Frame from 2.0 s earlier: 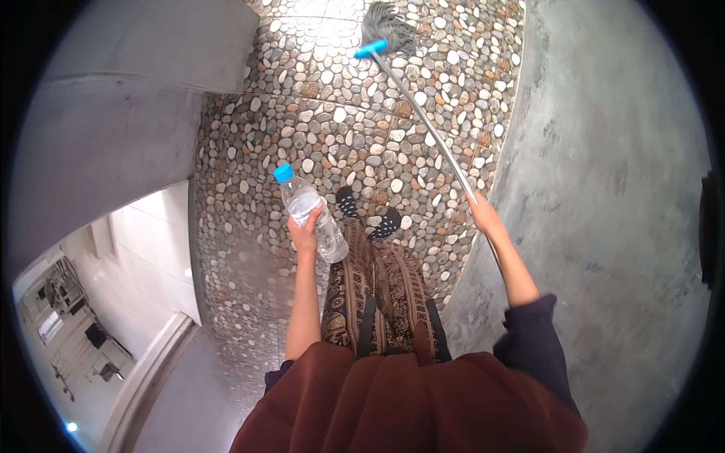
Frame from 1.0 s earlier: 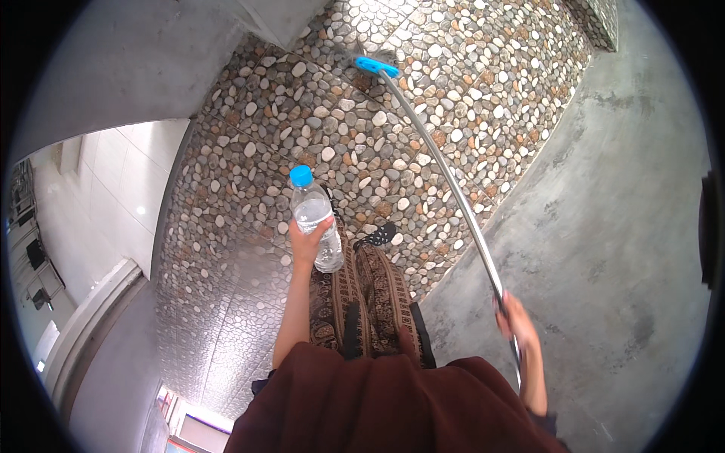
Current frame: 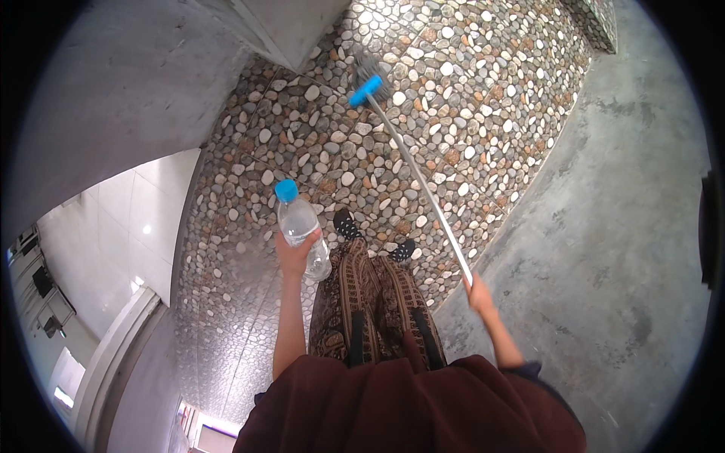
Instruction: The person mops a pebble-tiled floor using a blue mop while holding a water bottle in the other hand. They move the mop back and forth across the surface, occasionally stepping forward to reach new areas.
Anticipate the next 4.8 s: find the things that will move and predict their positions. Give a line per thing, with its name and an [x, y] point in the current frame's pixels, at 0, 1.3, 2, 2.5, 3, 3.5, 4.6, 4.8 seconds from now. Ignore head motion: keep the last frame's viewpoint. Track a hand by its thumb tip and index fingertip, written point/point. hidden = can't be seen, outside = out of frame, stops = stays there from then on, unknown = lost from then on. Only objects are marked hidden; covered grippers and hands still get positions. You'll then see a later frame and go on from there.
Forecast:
string mop with blue head and metal handle: [415, 170] [452, 130] [420, 306] [464, 285] [477, 332] [447, 308] [303, 190] [318, 203]
clear water bottle with blue cap: [301, 230] [340, 246] [391, 286] [428, 303] [403, 256] [287, 266] [263, 320] [250, 320]
left hand: [317, 232]/[300, 220] [357, 254]/[342, 236] [401, 296]/[393, 278] [438, 312]/[430, 294] [405, 272]/[389, 251] [307, 265]/[275, 258] [272, 319]/[262, 310] [259, 319]/[248, 310]
right hand: [463, 278]/[470, 277] [455, 178]/[452, 184] [398, 384]/[397, 385] [431, 332]/[422, 336] [467, 383]/[469, 382] [461, 339]/[464, 333] [335, 228]/[344, 226] [374, 266]/[381, 263]

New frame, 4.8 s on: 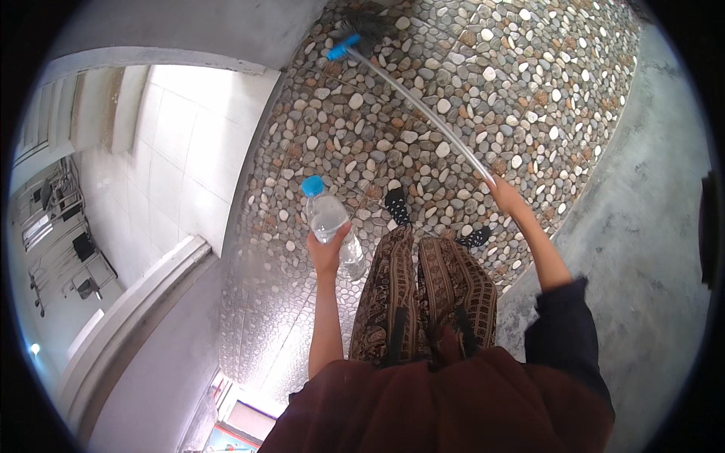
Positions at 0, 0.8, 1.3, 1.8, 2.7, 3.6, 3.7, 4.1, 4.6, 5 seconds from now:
string mop with blue head and metal handle: [423, 108] [430, 139] [424, 110] [451, 119] [515, 185] [549, 218] [550, 234] [567, 267] [549, 297] [565, 280]
clear water bottle with blue cap: [333, 228] [321, 214] [331, 212] [360, 246] [462, 281] [507, 266] [513, 267] [527, 271] [525, 278] [520, 277]
left hand: [347, 224]/[332, 216] [335, 214]/[323, 207] [344, 211]/[333, 206] [378, 247]/[360, 236] [477, 283]/[464, 272] [516, 273]/[507, 259] [521, 274]/[513, 261] [533, 280]/[527, 266] [530, 289]/[524, 272] [527, 289]/[518, 271]
right hand: [485, 179]/[490, 184] [494, 229]/[500, 237] [460, 185]/[468, 195] [501, 196]/[506, 202] [525, 234]/[519, 217] [538, 262]/[532, 248] [535, 301]/[528, 288] [549, 317]/[547, 304] [526, 352]/[524, 339] [547, 321]/[539, 309]

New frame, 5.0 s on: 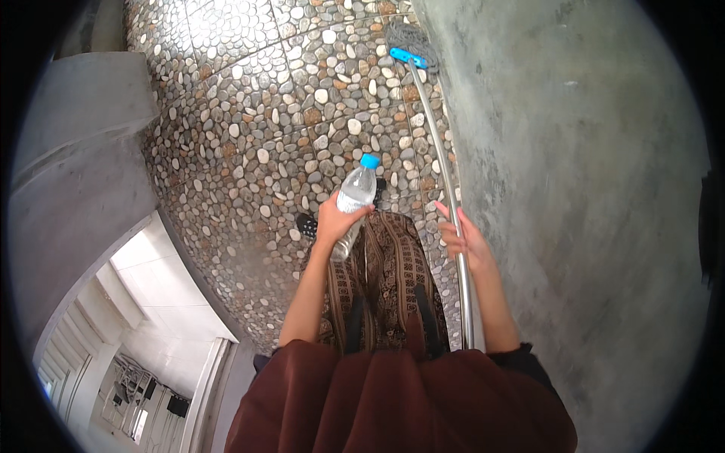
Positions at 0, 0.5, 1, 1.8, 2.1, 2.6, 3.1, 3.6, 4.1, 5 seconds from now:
string mop with blue head and metal handle: [439, 147] [464, 175] [340, 239] [331, 221] [235, 235] [315, 233] [222, 259] [376, 266] [309, 206] [406, 193]
clear water bottle with blue cap: [353, 205] [302, 225] [226, 315] [295, 347] [303, 348] [295, 352] [290, 368] [300, 351] [304, 350] [333, 339]
left hand: [370, 209]/[353, 198] [310, 241]/[289, 236] [234, 311]/[225, 317] [291, 343]/[291, 342] [296, 344]/[299, 342] [290, 349]/[292, 347] [288, 365]/[288, 362] [302, 350]/[298, 345] [310, 348]/[302, 342] [340, 338]/[329, 330]
right hand: [459, 212]/[441, 206] [507, 254]/[516, 254] [412, 278]/[422, 266] [412, 244]/[428, 231] [270, 226]/[279, 211] [388, 253]/[403, 234] [253, 254]/[263, 237] [440, 323]/[456, 321] [364, 236]/[378, 233] [420, 237]/[421, 239]

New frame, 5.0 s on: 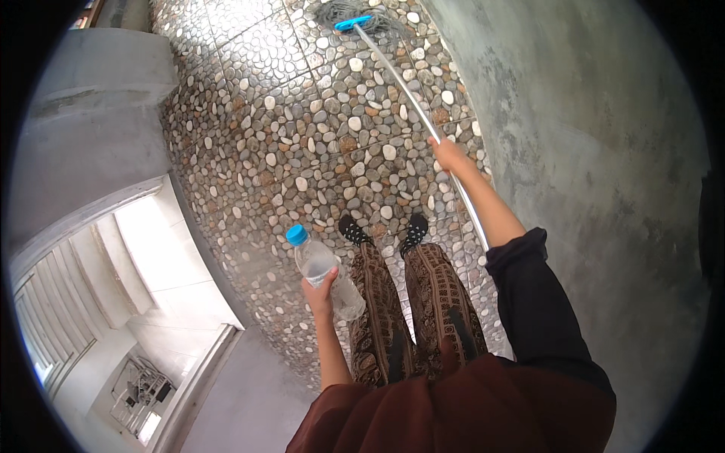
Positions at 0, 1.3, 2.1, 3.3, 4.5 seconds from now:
string mop with blue head and metal handle: [409, 95] [477, 215] [511, 144] [334, 245] [354, 259]
clear water bottle with blue cap: [323, 272] [356, 247] [364, 239] [293, 364] [315, 367]
left hand: [331, 267]/[320, 262] [369, 250]/[359, 243] [372, 254]/[350, 247] [291, 359]/[289, 357] [315, 365]/[314, 361]
right hand: [434, 144]/[438, 155] [502, 305]/[508, 305] [562, 217]/[570, 218] [409, 278]/[419, 264] [421, 288]/[438, 265]

